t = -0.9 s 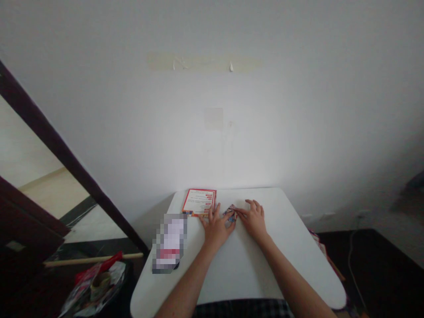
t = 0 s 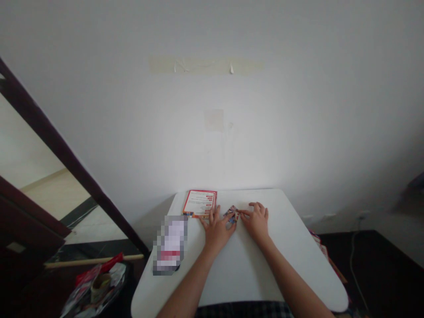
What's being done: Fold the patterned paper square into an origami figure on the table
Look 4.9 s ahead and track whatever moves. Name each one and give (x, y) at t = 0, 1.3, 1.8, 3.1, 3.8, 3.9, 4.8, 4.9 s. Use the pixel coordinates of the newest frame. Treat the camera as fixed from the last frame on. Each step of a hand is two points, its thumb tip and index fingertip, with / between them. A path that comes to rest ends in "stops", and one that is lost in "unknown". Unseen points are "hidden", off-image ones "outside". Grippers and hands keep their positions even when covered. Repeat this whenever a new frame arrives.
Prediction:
right hand: (242, 214)/(239, 211) (239, 217)/(238, 211) (240, 217)/(235, 212) (236, 225)/(235, 225) (236, 222)/(237, 224) (236, 221)/(238, 223) (236, 221)/(236, 219) (236, 221)/(236, 219)

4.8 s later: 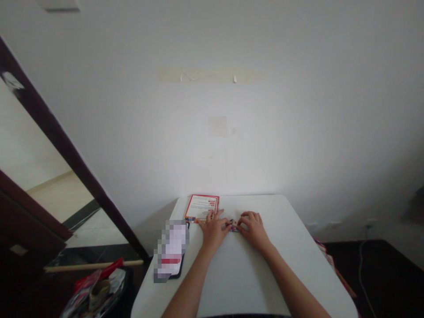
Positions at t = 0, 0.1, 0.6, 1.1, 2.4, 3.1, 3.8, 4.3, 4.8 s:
left hand: (231, 227)/(230, 225) (231, 227)/(231, 225) (230, 227)/(231, 224) (230, 227)/(231, 225) (230, 230)/(230, 226) (236, 236)/(235, 234) stops

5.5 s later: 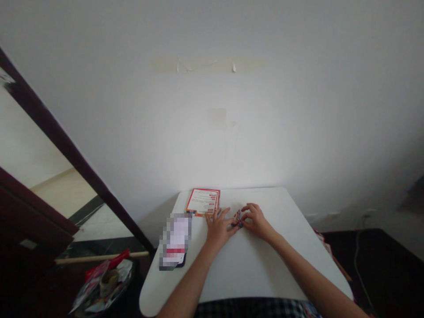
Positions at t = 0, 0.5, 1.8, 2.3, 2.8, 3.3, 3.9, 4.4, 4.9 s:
right hand: (243, 221)/(242, 222) (242, 217)/(241, 217) (241, 210)/(240, 211) (242, 218)/(240, 218) (244, 226)/(241, 225) (243, 223)/(242, 224) (240, 212)/(239, 212) (241, 206)/(241, 207) (241, 210)/(240, 209)

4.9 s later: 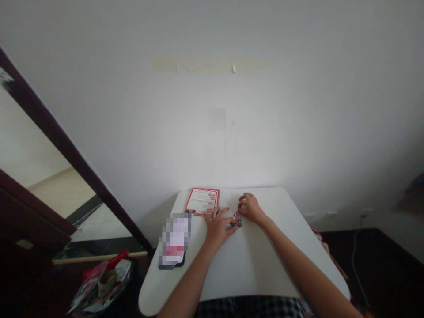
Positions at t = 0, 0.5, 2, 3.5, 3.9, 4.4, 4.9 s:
left hand: (237, 228)/(237, 224) (237, 228)/(236, 223) (237, 228)/(236, 223) (235, 225)/(233, 216) (232, 222)/(230, 215) (231, 220)/(232, 216) (235, 217)/(234, 214)
right hand: (240, 210)/(239, 209) (242, 221)/(240, 220) (241, 222)/(239, 220) (241, 221)/(239, 213) (241, 222)/(236, 217) (242, 223)/(238, 221) (241, 216)/(240, 212)

